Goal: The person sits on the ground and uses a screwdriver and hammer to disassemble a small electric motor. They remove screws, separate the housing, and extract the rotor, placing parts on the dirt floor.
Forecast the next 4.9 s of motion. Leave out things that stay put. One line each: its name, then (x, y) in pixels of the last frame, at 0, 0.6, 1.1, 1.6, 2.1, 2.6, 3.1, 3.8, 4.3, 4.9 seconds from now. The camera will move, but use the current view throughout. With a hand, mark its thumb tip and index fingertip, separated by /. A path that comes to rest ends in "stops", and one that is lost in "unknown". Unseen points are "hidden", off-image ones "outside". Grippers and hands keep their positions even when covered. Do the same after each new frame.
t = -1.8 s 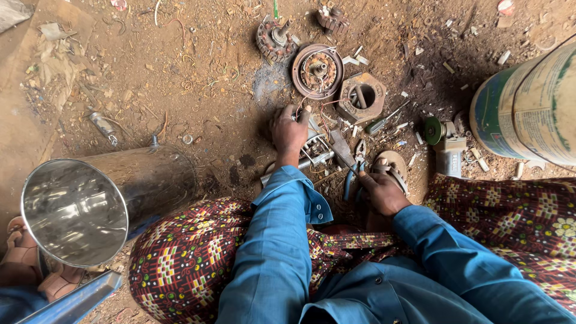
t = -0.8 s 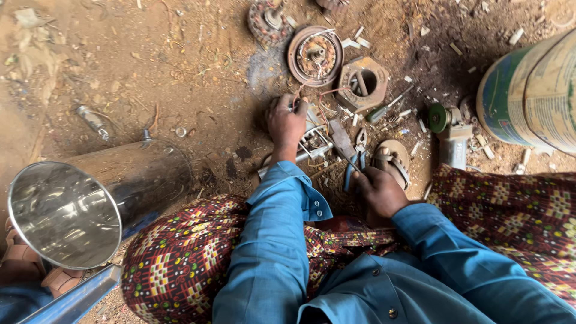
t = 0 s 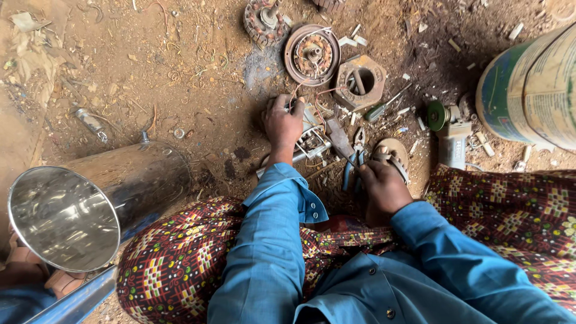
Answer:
small gray electric motor with wires: (307, 132) (304, 121) (300, 118) (347, 99) (358, 113) (365, 111) (368, 107) (370, 108) stops
long black-handled screwdriver: (352, 164) (347, 154) (346, 151) (422, 181) (457, 237) (472, 247) (497, 242) (497, 250) (493, 263) (483, 269)
left hand: (302, 102)/(293, 100) (302, 99)/(266, 102) (307, 107)/(270, 103) (324, 87)/(286, 80) (331, 106)/(286, 83) (321, 109)/(282, 82) (321, 103)/(282, 83) (316, 110)/(285, 84) (321, 111)/(285, 81) (325, 109)/(290, 77)
right hand: (361, 170)/(361, 167) (358, 165)/(358, 160) (355, 164)/(356, 157) (437, 216)/(443, 194) (474, 279)/(481, 246) (514, 297)/(506, 251) (532, 295)/(540, 256) (539, 304)/(560, 278) (527, 312)/(552, 297) (509, 314)/(537, 304)

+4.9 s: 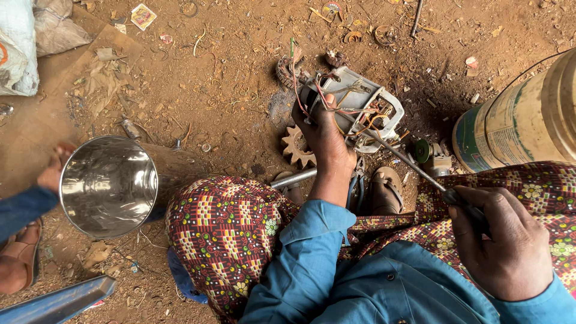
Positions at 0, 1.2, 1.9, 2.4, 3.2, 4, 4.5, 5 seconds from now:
small gray electric motor with wires: (356, 104) (355, 104) (359, 103) (358, 103) (344, 105) (326, 114) (357, 114) (356, 113)
long black-handled screwdriver: (431, 180) (436, 175) (446, 168) (448, 167) hidden hidden (432, 168) (435, 166)
left hand: (327, 99)/(305, 91) (328, 97)/(301, 91) (332, 96)/(301, 91) (331, 95)/(303, 91) (321, 95)/(332, 82) (374, 85)/(378, 82) (330, 101)/(306, 98) (332, 101)/(304, 96)
right hand: (454, 209)/(464, 191) (462, 202)/(462, 184) (480, 191)/(472, 178) (470, 185)/(469, 160) (455, 206)/(458, 176) (415, 199)/(410, 159) (450, 192)/(464, 183) (454, 191)/(470, 178)

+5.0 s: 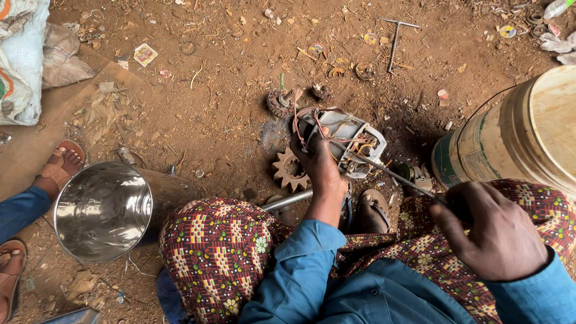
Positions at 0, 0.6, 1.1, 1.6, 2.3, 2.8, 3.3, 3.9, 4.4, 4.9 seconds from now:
long black-handled screwdriver: (419, 188) (419, 190) (419, 187) (414, 186) (409, 181) (405, 179) (417, 185) (434, 147) (380, 140) (383, 133)
left hand: (323, 130)/(297, 125) (323, 130)/(298, 125) (323, 129)/(298, 126) (322, 130)/(297, 126) (321, 121)/(305, 123) (322, 129)/(299, 125) (322, 133)/(296, 141) (335, 136)/(307, 126) (345, 135)/(310, 128) (343, 135)/(309, 128)
right hand: (437, 210)/(451, 198) (441, 212)/(449, 202) (437, 209)/(453, 199) (436, 213)/(449, 197) (428, 193)/(440, 173) (431, 191)/(441, 178) (432, 211)/(446, 186) (411, 187)/(411, 184) (371, 164)/(379, 155) (370, 162)/(381, 159)

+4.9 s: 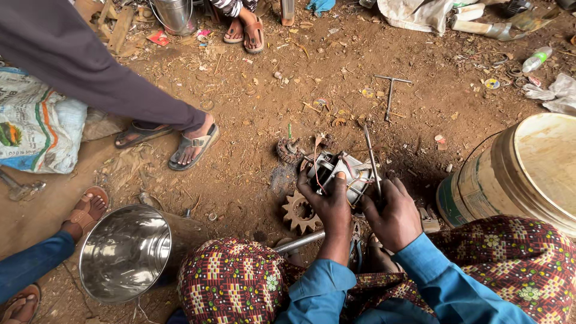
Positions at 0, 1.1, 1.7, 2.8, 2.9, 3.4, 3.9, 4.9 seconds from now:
small gray electric motor with wires: (344, 178) (345, 179) (344, 187) (333, 197) stops
long black-handled screwdriver: (375, 173) (372, 178) (369, 185) (362, 193) (362, 192) (362, 192) (364, 189) (363, 195)
left hand: (341, 175)/(310, 169) (339, 178)/(307, 171) (337, 183)/(308, 176) (328, 194)/(298, 190) stops
right hand: (366, 199)/(376, 196) (367, 203)/(376, 197) (363, 206)/(378, 193) (358, 216)/(360, 204) (359, 215)/(361, 204) (359, 214)/(362, 204) (359, 215)/(361, 201) (359, 216)/(364, 206)

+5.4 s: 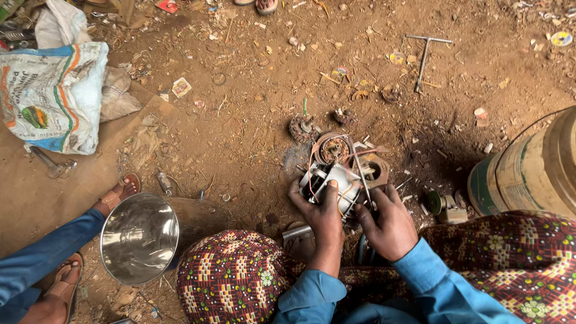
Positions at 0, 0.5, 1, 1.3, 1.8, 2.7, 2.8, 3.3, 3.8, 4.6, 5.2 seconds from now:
small gray electric motor with wires: (336, 185) (337, 186) (338, 187) (339, 188) (337, 188) (339, 187) (339, 186) (339, 186) (339, 188) (343, 188) (352, 182)
long black-handled screwdriver: (365, 187) (367, 183) (367, 186) (372, 183) (366, 187) (373, 185) (374, 188) (371, 189) (370, 189) (413, 191) (393, 190)
left hand: (331, 185)/(303, 178) (333, 185)/(304, 178) (333, 185)/(304, 178) (334, 185)/(304, 178) (333, 185)/(303, 178) (335, 186)/(304, 177) (334, 185)/(305, 176) (335, 185)/(304, 176) (336, 185)/(305, 176) (314, 183)/(325, 174) (321, 178)/(347, 169)
right hand: (359, 210)/(367, 194) (361, 209)/(368, 200) (362, 209)/(373, 195) (363, 212)/(370, 201) (361, 211)/(371, 199) (361, 214)/(370, 202) (360, 214)/(369, 204) (364, 213)/(373, 206) (363, 213)/(374, 205) (408, 198)/(398, 185) (372, 224)/(387, 185)

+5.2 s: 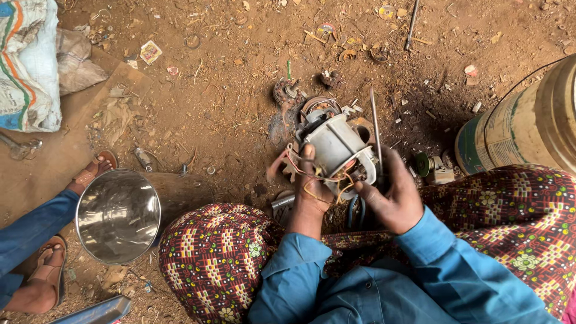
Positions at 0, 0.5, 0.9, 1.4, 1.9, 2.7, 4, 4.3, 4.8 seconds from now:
small gray electric motor with wires: (337, 148) (342, 152) (335, 149) (335, 147) (339, 148) (343, 148) (309, 152) (326, 153) (351, 130)
long black-handled screwdriver: (379, 151) (374, 150) (407, 177) (380, 209) (387, 207) (389, 212) hidden (382, 124) (382, 124)
left hand: (304, 145)/(331, 135) (321, 143)/(340, 138) (304, 141)/(320, 132) (306, 141)/(320, 130) (308, 143)/(319, 133) (321, 144)/(327, 136) (311, 128)/(286, 126) (333, 137)/(314, 126) (341, 128)/(326, 119)
right hand: (359, 187)/(372, 148) (359, 190)/(373, 147) (412, 207)/(408, 177) (403, 231)/(390, 222) (409, 230)/(397, 221) (412, 227)/(406, 250) (394, 111)/(406, 92) (341, 140)/(352, 135) (358, 134)/(380, 141)

